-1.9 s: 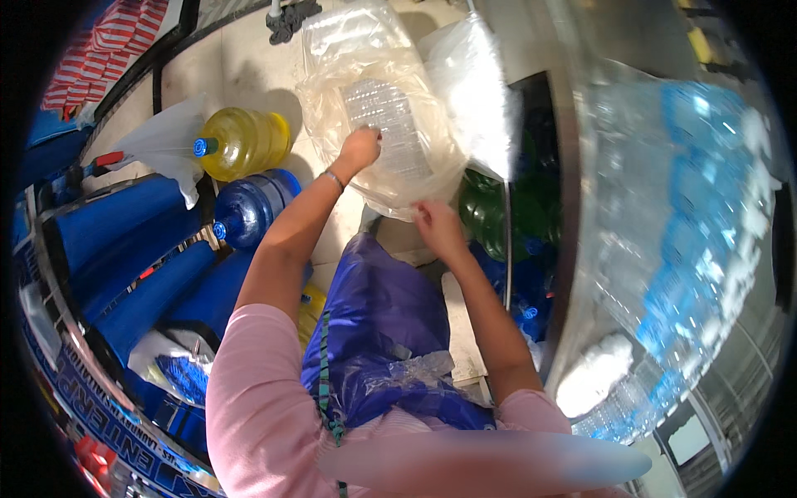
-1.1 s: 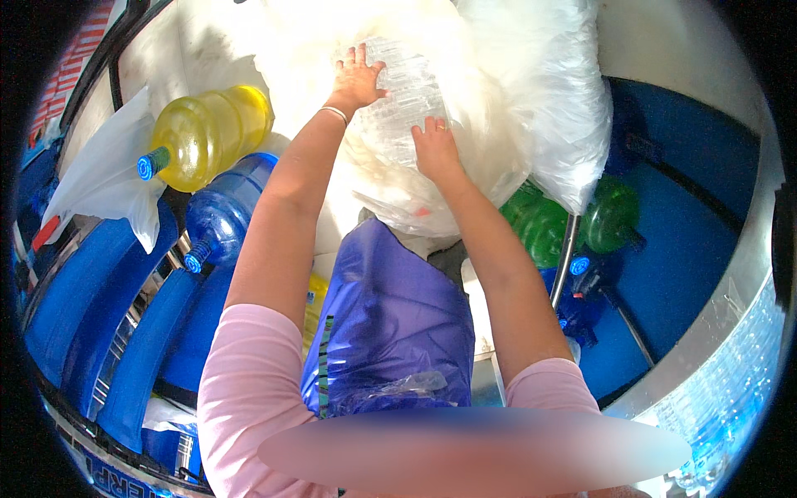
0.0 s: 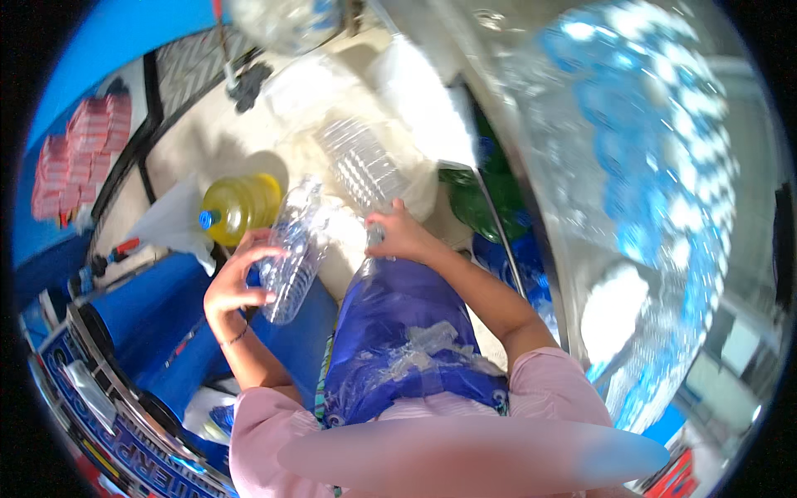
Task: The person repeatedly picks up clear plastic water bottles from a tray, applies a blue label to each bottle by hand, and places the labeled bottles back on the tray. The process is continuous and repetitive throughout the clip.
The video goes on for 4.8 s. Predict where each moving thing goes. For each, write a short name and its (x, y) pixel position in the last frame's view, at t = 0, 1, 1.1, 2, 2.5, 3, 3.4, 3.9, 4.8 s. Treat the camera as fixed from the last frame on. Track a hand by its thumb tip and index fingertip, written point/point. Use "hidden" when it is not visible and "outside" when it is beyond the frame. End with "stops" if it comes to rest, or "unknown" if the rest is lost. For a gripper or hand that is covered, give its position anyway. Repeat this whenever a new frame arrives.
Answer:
bunch of empty clear bottles: (294, 249) (623, 248) (624, 249) (637, 252) (644, 253) stops
bunch of empty clear bottles: (361, 168) (647, 323) (649, 325) hidden hidden hidden hidden hidden hidden
clear water bottle: hidden (681, 233) (681, 233) (703, 240) (642, 293) (605, 278) (603, 260) (596, 255) (596, 255)
clear water bottle: hidden hidden hidden (677, 275) (672, 228) (681, 225) (692, 222) (674, 238) (705, 281)
left hand: (273, 303)/(284, 255) (609, 274)/(609, 234) (609, 273)/(611, 234) (695, 266)/(701, 228) (635, 332)/(651, 288) (596, 318)/(609, 282) (591, 307)/(598, 278) (613, 279)/(619, 269) (651, 231)/(652, 221)
right hand: (369, 255)/(369, 224) (615, 357)/(636, 333) (620, 357)/(641, 334) (669, 281)/(674, 266) (672, 218)/(696, 215) (684, 218)/(703, 205) (696, 218)/(716, 203) (712, 222)/(704, 201) (702, 279)/(725, 270)

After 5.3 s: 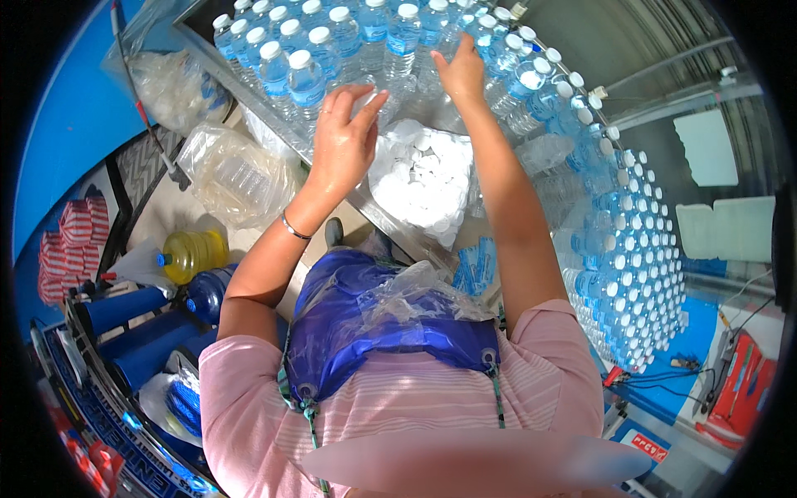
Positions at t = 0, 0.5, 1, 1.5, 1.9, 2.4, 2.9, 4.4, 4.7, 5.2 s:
clear water bottle: (357, 115) (353, 138) stops
clear water bottle: (545, 153) (534, 140) (526, 130) (517, 114) stops
clear water bottle: (484, 170) (484, 170) (485, 165) (507, 162) (528, 157) (539, 155) (528, 161) (538, 157) stops
blue bottle label: hidden hidden hidden hidden hidden hidden hidden hidden (485, 259) (492, 224)
white bottle cap: (406, 95) (355, 111) stops
left hand: (371, 122)/(388, 92) (369, 128)/(374, 105) (481, 202)/(502, 197) (525, 217)/(546, 201) (491, 142)/(515, 127) (415, 173)/(419, 172) (440, 167)/(440, 166) (538, 107)/(553, 93) (535, 105)/(554, 93) (488, 213)/(502, 199)
right hand: (431, 55)/(464, 36) (511, 111)/(558, 102) (516, 120)/(557, 111) (550, 166)/(549, 140) (534, 152)/(560, 138) (546, 146)/(573, 139) (549, 142)/(566, 135) (536, 148)/(569, 143) (504, 212)/(522, 198) (503, 210)/(504, 202)

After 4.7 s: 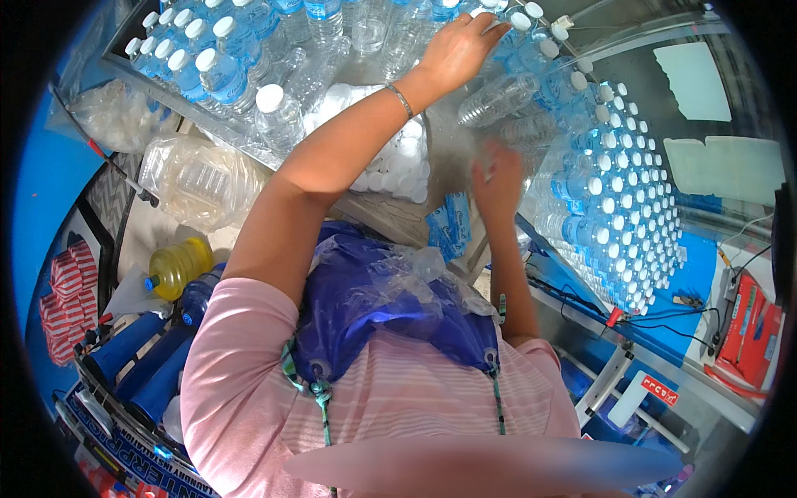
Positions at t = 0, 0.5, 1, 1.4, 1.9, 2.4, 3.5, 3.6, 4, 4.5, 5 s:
clear water bottle: (279, 121) (279, 121) (279, 121) (275, 111) (284, 116) (281, 180) (394, 173) (431, 181) (560, 201) (561, 210) (558, 212)
blue bottle label: (458, 218) (460, 180) (354, 137) (274, 109) (282, 117) (295, 155) (400, 168) (431, 178) (557, 208) (563, 212) (563, 213)
white bottle cap: (269, 97) (269, 97) (269, 97) (282, 87) (304, 58) (334, 72) (455, 119) (495, 136) (532, 165) (565, 194) (588, 217)
left hand: (487, 43)/(509, 27) (450, 172)/(463, 154) (334, 160)/(320, 138) (302, 124)/(261, 71) (314, 145)/(275, 90) (284, 210)/(327, 165) (388, 216)/(396, 153) (415, 225)/(428, 152) (408, 194)/(428, 159) (409, 203)/(425, 180) (406, 196)/(421, 174)
right hand: (472, 165)/(490, 147) (469, 165)/(469, 156) (361, 118)/(366, 113) (289, 95)/(280, 74) (294, 75)/(290, 48) (342, 42)/(336, 44) (454, 108)/(458, 116) (488, 128)/(493, 138) (588, 195)/(595, 209) (582, 203)/(593, 210) (445, 216)/(447, 208)

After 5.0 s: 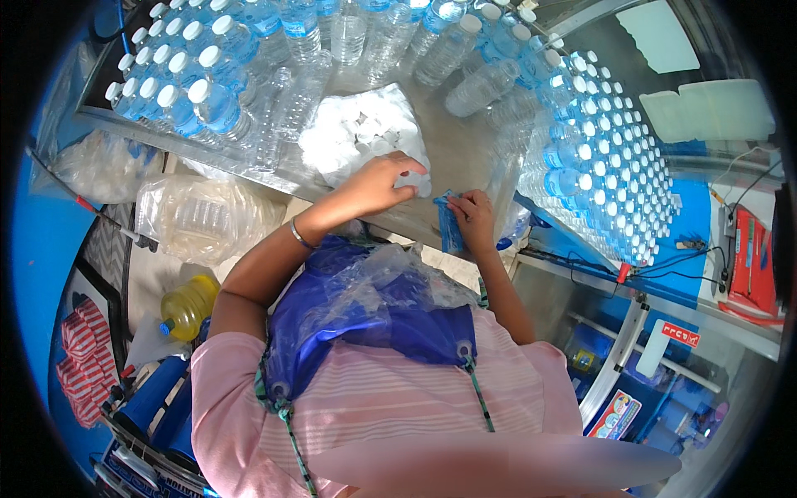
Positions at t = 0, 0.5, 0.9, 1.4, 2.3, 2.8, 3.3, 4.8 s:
clear water bottle: (446, 52) (446, 52) (446, 52) (447, 49) (451, 73) (444, 111) (404, 160) (618, 88)
blue bottle label: (447, 218) (424, 142) (393, 113) (452, 34) (438, 69) (440, 98) (394, 159) (621, 93)
blue bottle label: hidden (422, 168) (352, 155) (352, 155) (352, 155) (352, 155) hidden (383, 145)
left hand: (413, 192)/(422, 170) (424, 151)/(434, 127) (396, 126)/(397, 111) (393, 141)/(390, 114) (456, 95)/(434, 39) (446, 150)/(447, 119) (401, 205)/(424, 174) (374, 151)/(379, 123)
right hand: (450, 206)/(450, 198) (433, 139)/(443, 128) (418, 108)/(426, 108) (461, 23)/(472, 10) (459, 63)/(464, 40) (509, 35)/(488, 11) (480, 65)/(471, 73) (641, 116)/(629, 121)

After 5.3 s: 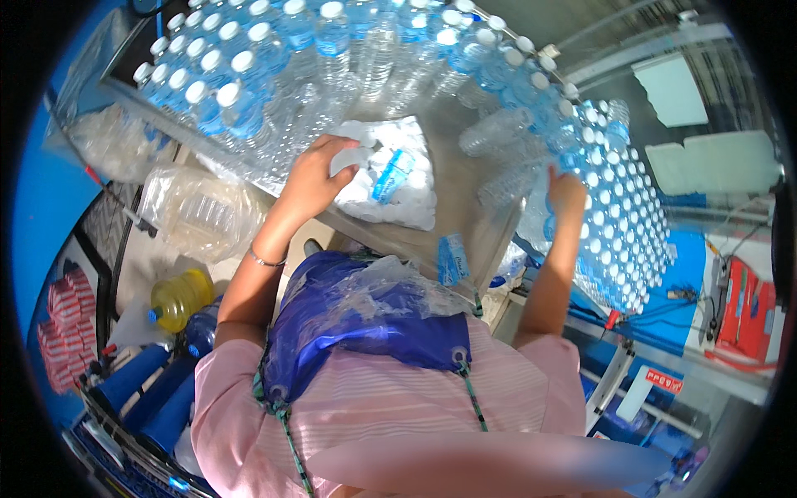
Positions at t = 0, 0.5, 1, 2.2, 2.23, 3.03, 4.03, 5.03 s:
bunch of empty clear bottles: (303, 116) (310, 107) (285, 136) hidden hidden hidden hidden hidden
clear water bottle: (377, 60) (377, 60) (377, 60) (377, 60) (377, 60) (377, 49) (384, 52) (325, 80)
clear water bottle: hidden (528, 187) hidden (524, 203) (524, 198) hidden hidden hidden
blue bottle label: (392, 176) (392, 176) (392, 176) hidden hidden (389, 182) (379, 160) (379, 160)
left hand: (351, 169)/(354, 144) (325, 135)/(310, 115) (385, 202)/(391, 153) (418, 178)/(425, 136) (414, 166)/(415, 126) (378, 79)/(350, 52) (376, 84)/(357, 47) (421, 95)/(416, 60)
right hand: (546, 165)/(561, 183) (514, 195)/(541, 197) (452, 203)/(475, 175) (504, 210)/(536, 207) (505, 208)/(536, 205) (404, 174)/(394, 166) (385, 110)/(387, 99) (335, 57)/(333, 33)

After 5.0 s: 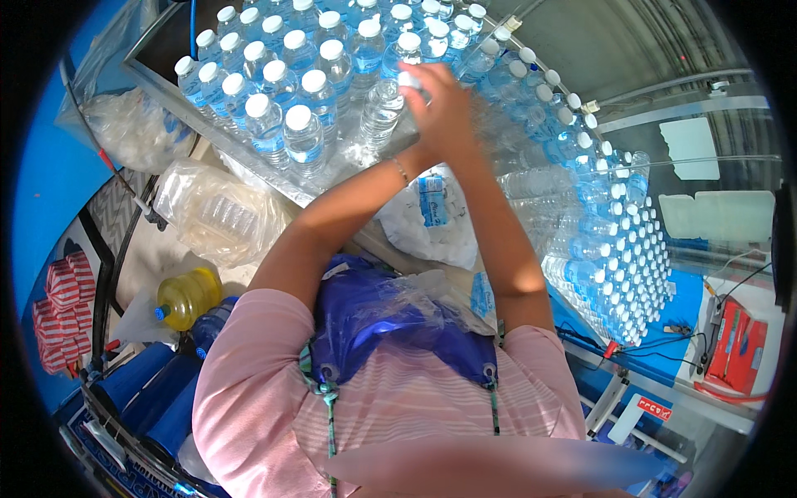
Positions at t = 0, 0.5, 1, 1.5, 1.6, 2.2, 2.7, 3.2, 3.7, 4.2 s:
clear water bottle: (385, 110) (375, 115) (383, 107) (369, 89) stops
clear water bottle: (536, 184) (536, 184) (536, 184) (536, 184) (536, 184) (536, 184) (536, 184) (549, 179) (496, 126) (490, 130)
clear water bottle: hidden (444, 84) (441, 90) (426, 109) (422, 126) (433, 114) (439, 91) stops
clear water bottle: hidden hidden hidden hidden hidden hidden hidden (602, 211) (544, 176) (539, 175)
left hand: (475, 138)/(474, 103) (446, 122)/(431, 86) (395, 160)/(404, 141) (374, 143)/(381, 123) (375, 143)/(381, 126) (403, 128)/(404, 113) (427, 130)/(413, 102) (526, 196)/(532, 158) (478, 148)/(471, 110) (431, 221)/(437, 214)
right hand: (406, 93)/(407, 67) (372, 104)/(374, 74) (436, 80)/(465, 57) (446, 74)/(459, 64) (450, 75)/(441, 84) (450, 81)/(458, 76) (477, 102)/(521, 83) (569, 213)/(625, 192) (544, 177)/(574, 168) (556, 170)/(584, 163)

